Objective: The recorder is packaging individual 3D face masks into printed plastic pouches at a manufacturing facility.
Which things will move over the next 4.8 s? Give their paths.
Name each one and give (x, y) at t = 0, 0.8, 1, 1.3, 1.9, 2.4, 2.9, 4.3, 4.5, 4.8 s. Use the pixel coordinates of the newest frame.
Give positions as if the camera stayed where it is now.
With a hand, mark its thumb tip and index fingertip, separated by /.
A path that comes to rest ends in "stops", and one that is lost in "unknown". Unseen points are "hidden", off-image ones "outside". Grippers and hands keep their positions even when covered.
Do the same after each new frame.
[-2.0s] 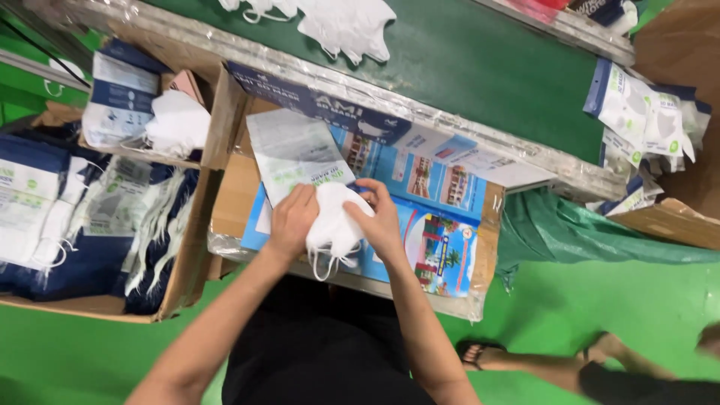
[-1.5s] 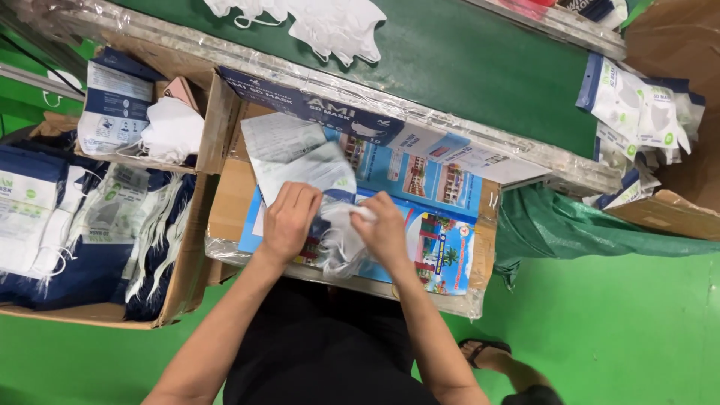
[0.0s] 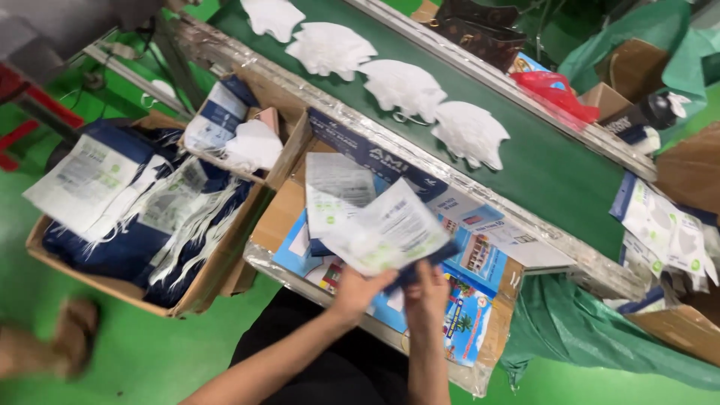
white and navy printed pouch: (390, 234) (406, 293) (447, 283) outside hidden hidden hidden hidden hidden hidden
stack of white face masks: (469, 132) (469, 132) (469, 132) (469, 132) (496, 157) (453, 278) (447, 275) (395, 266) (431, 260) (399, 290)
white and navy printed pouch: (335, 194) (335, 194) (335, 194) (335, 194) (335, 194) (335, 194) (335, 194) (366, 208) (406, 218) (399, 244)
left hand: (386, 263)/(383, 245) (399, 282)/(391, 278) (410, 278)/(404, 269) (385, 279)/(388, 249) (469, 267)/(464, 199) (416, 302)/(431, 256) (410, 297)/(416, 272) (373, 246)/(373, 239) (391, 262)/(394, 254) (374, 250)/(377, 257)
right hand: (425, 271)/(423, 267) (443, 275)/(445, 269) (480, 272)/(504, 266) (586, 166)/(607, 161) (497, 192)/(512, 181) (414, 295)/(444, 261) (418, 302)/(462, 267) (394, 260)/(403, 261) (416, 254)/(426, 248) (395, 255)/(403, 247)

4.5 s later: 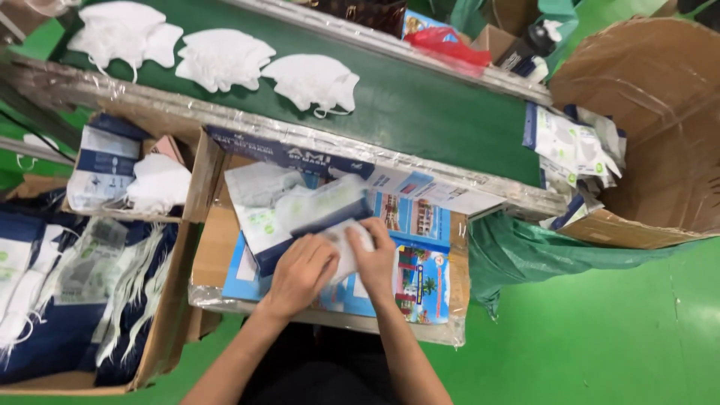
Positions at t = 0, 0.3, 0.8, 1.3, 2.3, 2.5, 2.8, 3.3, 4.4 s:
stack of white face masks: (343, 247) (331, 279) (333, 296) (348, 281) hidden hidden hidden hidden hidden
white and navy printed pouch: (323, 206) (328, 229) (325, 242) (325, 241) (296, 208) (366, 228) (368, 278) (378, 281) hidden
stack of white face masks: (312, 82) (312, 82) (312, 82) (312, 82) (312, 82) (312, 82) (312, 82) (312, 82) (395, 174)
left hand: (324, 252)/(324, 244) (309, 243)/(315, 249) (318, 244)/(316, 238) (329, 257)/(326, 245) (319, 250)/(320, 244) (336, 264)/(314, 236) (341, 268)/(337, 255) (357, 278)/(350, 274) (387, 221)/(375, 175)
right hand: (349, 234)/(357, 226) (331, 242)/(336, 232) (332, 256)/(348, 230) (361, 252)/(359, 239) (356, 258)/(353, 244) (392, 244)/(395, 241) (395, 268)/(396, 259) (393, 264)/(398, 267) (392, 210)/(399, 180)

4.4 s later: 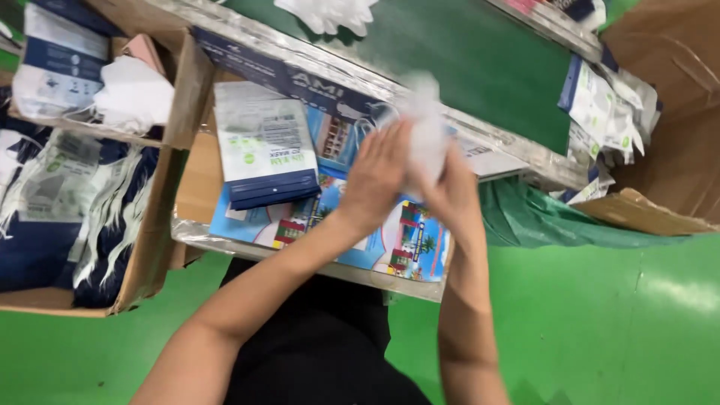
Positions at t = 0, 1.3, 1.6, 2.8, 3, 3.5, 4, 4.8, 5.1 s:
stack of white face masks: (422, 129) (382, 224) (427, 219) (341, 214) (353, 189) hidden hidden hidden hidden
white and navy printed pouch: (266, 144) (266, 144) (261, 154) (302, 165) (290, 169) (349, 137) (386, 237) (534, 191) (653, 126)
left hand: (406, 185)/(401, 130) (372, 226)/(372, 180) (284, 197)/(282, 191) (313, 188)/(306, 179) (315, 194)/(304, 176) (330, 213)/(321, 185) (357, 268)/(342, 244) (357, 226)/(350, 202) (357, 227)/(356, 196)
right hand: (413, 171)/(425, 138) (375, 239)/(388, 204) (414, 202)/(410, 192) (364, 190)/(357, 183) (365, 190)/(359, 181) (353, 191)/(348, 168) (380, 229)/(376, 222) (574, 198)/(584, 203) (483, 52)/(520, 34)

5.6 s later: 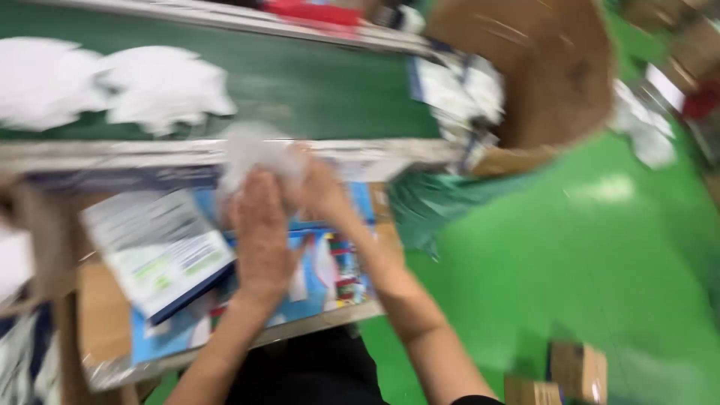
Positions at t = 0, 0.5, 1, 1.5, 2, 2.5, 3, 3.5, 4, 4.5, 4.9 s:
stack of white face masks: (259, 160) (318, 258) (342, 242) (239, 287) (256, 288) (276, 285) (281, 280) (287, 274) hidden hidden hidden
white and navy printed pouch: (158, 252) (158, 252) (186, 231) (179, 228) (212, 246) (244, 223) (228, 245) (240, 239) (231, 228) (263, 289) (298, 278)
left hand: (302, 231)/(274, 182) (312, 271)/(302, 222) (241, 276)/(237, 259) (228, 279)/(222, 271) (228, 272)/(224, 267) (249, 260)/(244, 251) (221, 287)/(219, 276) (255, 283)/(248, 266) (261, 272)/(253, 259) (247, 294)/(220, 275) (263, 279)/(257, 284)
right hand: (285, 176)/(298, 143) (309, 270)/(316, 227) (354, 234)/(347, 225) (252, 266)/(254, 245) (272, 251)/(276, 238) (276, 244)/(273, 225) unknown

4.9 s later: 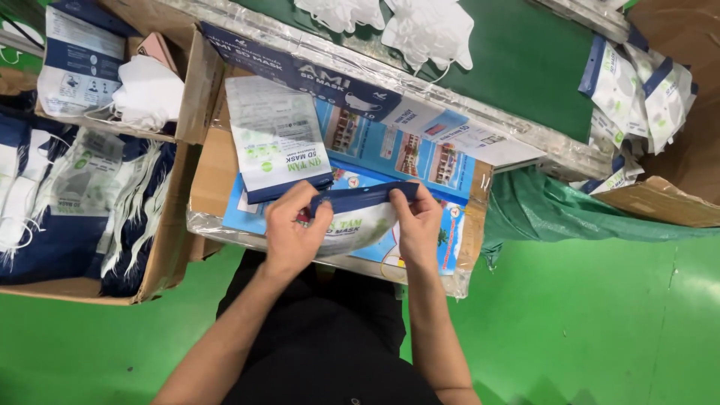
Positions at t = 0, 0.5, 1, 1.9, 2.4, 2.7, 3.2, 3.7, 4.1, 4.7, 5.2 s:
white and navy printed pouch: (358, 216) (658, 146) hidden hidden hidden hidden hidden hidden hidden hidden hidden
stack of white face masks: (428, 30) (428, 30) (436, 28) (362, 216) (380, 203) (305, 216) (339, 240) (331, 219) hidden hidden hidden
white and navy printed pouch: (277, 137) (277, 137) (277, 137) (277, 137) (277, 140) (274, 136) (328, 162) (299, 166) (313, 158) (365, 218) (367, 219)
left hand: (330, 203)/(323, 204) (296, 210)/(305, 175) (361, 196)/(360, 155) (354, 215)/(356, 168) (290, 203)/(292, 197) (296, 203)/(299, 189) (336, 212)/(338, 203) (314, 191)/(311, 177) (316, 196)/(322, 184) (345, 222)/(337, 195) (347, 210)/(343, 203)
right hand: (395, 193)/(395, 191) (559, 78)/(591, 61) (438, 39)/(451, 28) (362, 231)/(379, 185) (396, 197)/(397, 185) (321, 201)/(325, 186) (357, 194)/(365, 180) (348, 205)/(346, 191) (338, 210)/(334, 203) (378, 214)/(374, 201) (402, 199)/(401, 193)

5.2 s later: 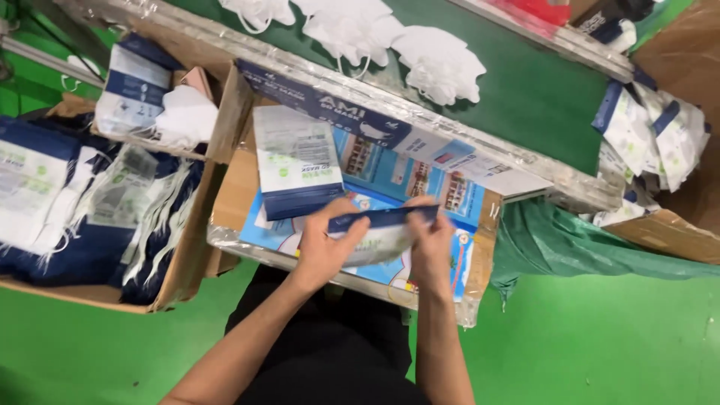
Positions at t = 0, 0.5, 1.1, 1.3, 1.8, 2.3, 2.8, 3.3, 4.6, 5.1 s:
white and navy printed pouch: (380, 232) (658, 141) stops
stack of white face masks: (440, 64) (440, 64) (423, 96) (404, 202) (384, 233) (390, 221) (328, 214) (360, 229) hidden hidden
white and navy printed pouch: (298, 161) (298, 161) (298, 161) (298, 161) (298, 161) (298, 161) (302, 150) (370, 144) (348, 166) (374, 198)
left hand: (362, 219)/(359, 213) (319, 222)/(328, 198) (428, 198)/(410, 124) (388, 205)/(401, 174) (371, 236)/(383, 193) (355, 215)/(358, 186) (321, 205)/(320, 190) (350, 213)/(340, 199) (353, 212)/(351, 200) (347, 212)/(317, 172)
right hand: (413, 213)/(412, 208) (511, 68)/(539, 59) (424, 121)/(441, 99) (426, 223)/(448, 185) (371, 248)/(408, 199) (410, 231)/(412, 217) (340, 204)/(344, 191) (372, 204)/(381, 190) (362, 213)/(358, 205) (401, 204)/(401, 190)

